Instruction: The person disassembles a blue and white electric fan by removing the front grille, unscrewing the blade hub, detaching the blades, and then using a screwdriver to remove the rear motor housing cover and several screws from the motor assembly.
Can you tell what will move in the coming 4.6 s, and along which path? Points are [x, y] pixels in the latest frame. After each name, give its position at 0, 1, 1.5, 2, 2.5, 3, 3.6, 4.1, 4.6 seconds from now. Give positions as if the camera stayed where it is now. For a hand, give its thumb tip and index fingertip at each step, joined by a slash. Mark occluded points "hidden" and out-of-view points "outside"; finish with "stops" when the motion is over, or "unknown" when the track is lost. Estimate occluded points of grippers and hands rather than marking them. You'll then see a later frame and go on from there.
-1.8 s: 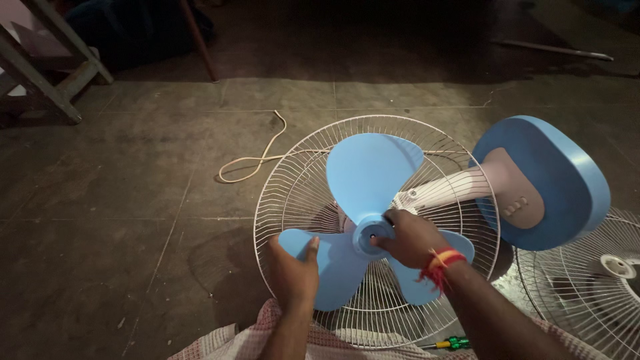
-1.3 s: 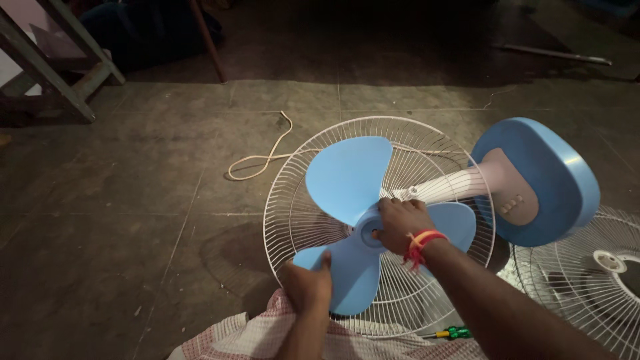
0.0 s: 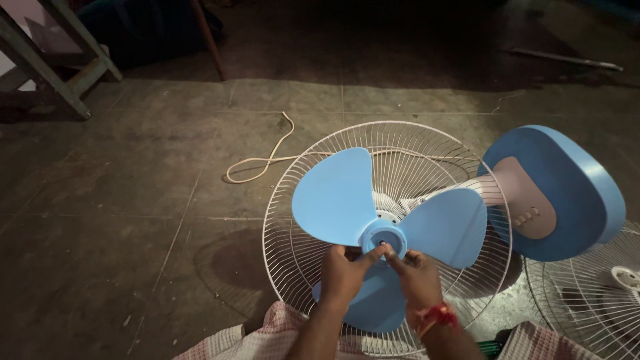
blue three-blade fan propeller: [383, 241] [560, 222] outside outside outside outside stops
blue and white fan body with rear grille: [415, 210] [415, 210] [415, 210] [415, 210] [415, 210] [415, 210] [422, 209] [422, 203] [428, 184]
white vented motor cover: hidden [376, 206] [376, 206] [376, 206] [376, 206] [376, 206] [374, 201] [373, 192] [372, 167]
left hand: [386, 247]/[366, 245] [426, 278]/[403, 245] [380, 262]/[373, 255] [370, 267]/[364, 262] [375, 268]/[369, 261] [328, 247]/[277, 246] [268, 210]/[288, 226] [247, 207]/[281, 219] [223, 202]/[267, 194]
right hand: [388, 248]/[387, 252] [575, 237]/[553, 238] outside outside outside outside [502, 200]/[482, 209] [545, 200]/[492, 212] [561, 202]/[510, 186]

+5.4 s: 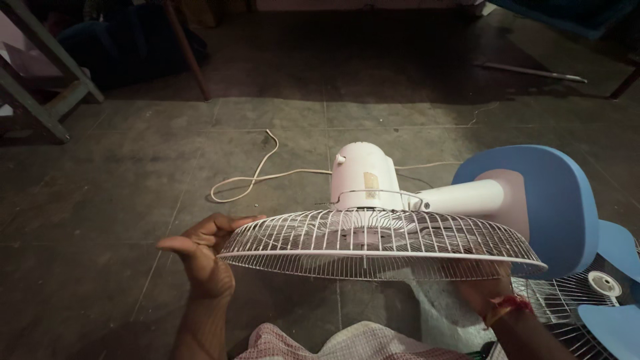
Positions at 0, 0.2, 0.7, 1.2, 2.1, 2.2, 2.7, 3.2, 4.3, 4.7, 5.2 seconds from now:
blue and white fan body with rear grille: [418, 204] [411, 204] [410, 209] [406, 208] [400, 237] [404, 233] [404, 230] [394, 209] [391, 210] [398, 219] [398, 219]
small white oscillation knob: [340, 159] [335, 160] [331, 161] [324, 173] [309, 217] [312, 218] [317, 222] [324, 207] [329, 221] [333, 234] [333, 234]
white vented motor cover: [364, 177] [360, 179] [356, 186] [353, 192] [345, 226] [349, 224] [352, 222] [349, 205] [350, 213] [356, 226] [356, 226]
left hand: [161, 240]/[241, 231] [154, 246]/[234, 233] [181, 224]/[241, 233] [247, 243]/[266, 257] [241, 252]/[260, 264] [244, 249]/[262, 262] [268, 259]/[280, 266] [250, 243]/[248, 266] [287, 242]/[273, 258] [310, 264]/[267, 253] [342, 359]/[311, 352]
right hand: [486, 237]/[461, 236] [469, 242]/[447, 247] [449, 232]/[431, 245] [451, 227]/[428, 239] [458, 219]/[431, 227] [459, 217]/[431, 224] [453, 221]/[426, 237] [434, 240]/[423, 246] [449, 226]/[418, 246] [413, 260]/[422, 251] [402, 354]/[419, 349]

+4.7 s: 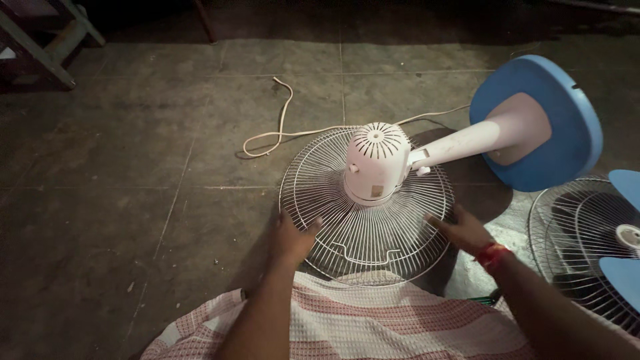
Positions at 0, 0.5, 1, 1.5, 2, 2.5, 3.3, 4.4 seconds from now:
blue and white fan body with rear grille: [419, 160] [419, 160] [419, 160] [419, 160] [419, 160] [419, 160] [432, 199] [434, 194]
green and yellow screwdriver: [482, 300] hidden hidden hidden [443, 322] [444, 231] [416, 279] [391, 151]
small white oscillation knob: [353, 169] [353, 169] [353, 169] [353, 169] [353, 169] [353, 169] [353, 169] [361, 225]
left hand: [322, 217]/[279, 206] [352, 307]/[322, 298] [361, 325]/[339, 320] [377, 340]/[378, 336] [388, 320]/[376, 320] [388, 271]/[376, 270] [379, 300]/[364, 276] [367, 218]/[359, 220]
right hand: [428, 217]/[437, 210] [411, 305]/[427, 300] [393, 325]/[396, 322] [413, 331]/[397, 325] [451, 319]/[447, 310] [435, 248]/[436, 243] [411, 284]/[418, 287] [364, 163]/[391, 158]

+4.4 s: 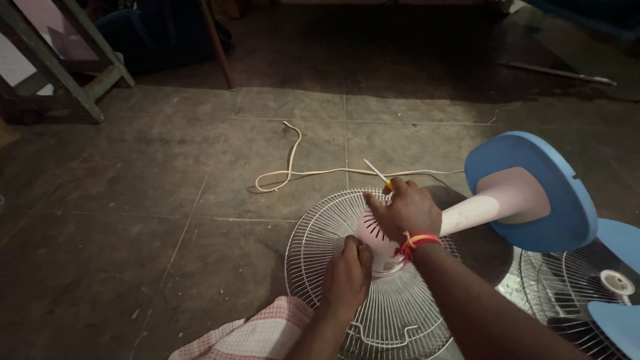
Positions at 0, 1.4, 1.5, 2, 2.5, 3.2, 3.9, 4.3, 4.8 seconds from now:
green and yellow screwdriver: [389, 185] [392, 191] [390, 190] [388, 186] [393, 187] [396, 185] [464, 260] [465, 259] [458, 260]
small white oscillation knob: [362, 250] [368, 254] [366, 253] [283, 237] [238, 257] [231, 280] stops
white vented motor cover: [380, 238] [380, 238] [380, 238] [380, 238] [380, 238] [380, 238] [399, 223] [394, 205] [244, 211]
left hand: [367, 245]/[360, 247] [364, 245]/[370, 258] [365, 243]/[374, 258] [280, 237]/[291, 247] [232, 263]/[226, 260] [228, 273]/[221, 265] [425, 248]/[382, 192] [415, 216]/[371, 167] [241, 201]/[210, 198]
right hand: [365, 194]/[389, 191] [371, 195]/[392, 197] [372, 194]/[392, 197] [370, 190]/[392, 194] [372, 190]/[394, 194] [377, 188]/[398, 193] [452, 245]/[443, 257] [454, 244]/[445, 255] [443, 247]/[437, 258]

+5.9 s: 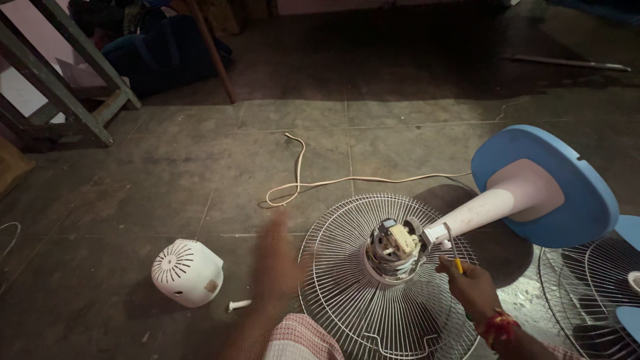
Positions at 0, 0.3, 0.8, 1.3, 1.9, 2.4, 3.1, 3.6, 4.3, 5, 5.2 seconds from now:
blue and white fan body with rear grille: [436, 234] [436, 234] [436, 234] [442, 237] [429, 219] [397, 220] [403, 225] stops
green and yellow screwdriver: [459, 267] [461, 262] [455, 260] [459, 259] [448, 237] [421, 225] [468, 259] [454, 292] [460, 284] [444, 285] [449, 281]
left hand: [315, 249]/[283, 211] [411, 268]/[376, 215] [410, 272]/[388, 231] [367, 287]/[331, 258] [385, 338]/[337, 287] [394, 355]/[352, 306] [412, 345]/[375, 312] [415, 321]/[383, 261] [400, 303]/[374, 251] [405, 304]/[386, 256] [406, 304]/[388, 259]
right hand: [443, 258]/[438, 272] [445, 254]/[441, 269] [441, 257]/[445, 268] [441, 254]/[442, 253] [429, 236]/[431, 244] [408, 233]/[406, 231] [449, 252]/[439, 253] [430, 286]/[422, 271] [439, 276]/[432, 274] [425, 286]/[428, 280] [436, 285]/[431, 273]

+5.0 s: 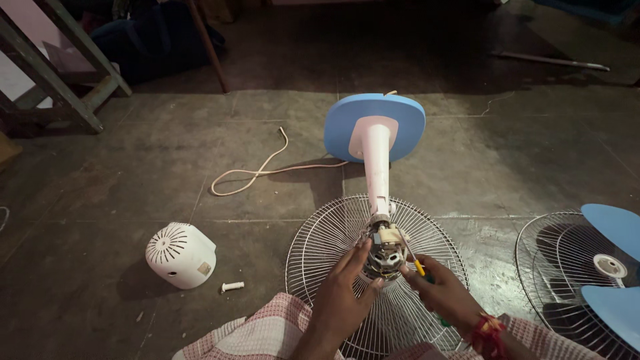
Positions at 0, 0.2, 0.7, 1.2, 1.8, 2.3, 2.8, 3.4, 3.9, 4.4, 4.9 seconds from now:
green and yellow screwdriver: [420, 269] [424, 264] [400, 297] [404, 301] [392, 298] [397, 297] [392, 297] stops
left hand: [382, 284]/[366, 241] [383, 284]/[368, 244] [374, 273]/[366, 243] [382, 267]/[376, 229] [381, 266]/[371, 229] [367, 267]/[369, 265] [389, 274]/[390, 275] [390, 273]/[391, 277] [383, 274]/[394, 277] [388, 279]/[397, 284] [399, 283]/[394, 290]
right hand: [403, 269]/[406, 264] [412, 268]/[408, 258] [404, 299]/[392, 285] [401, 304]/[398, 285] [394, 314]/[389, 282] [390, 315]/[393, 283] [385, 313]/[387, 283] [397, 304]/[390, 298] [397, 304]/[383, 319] [400, 304]/[381, 321] [382, 312]/[392, 319]

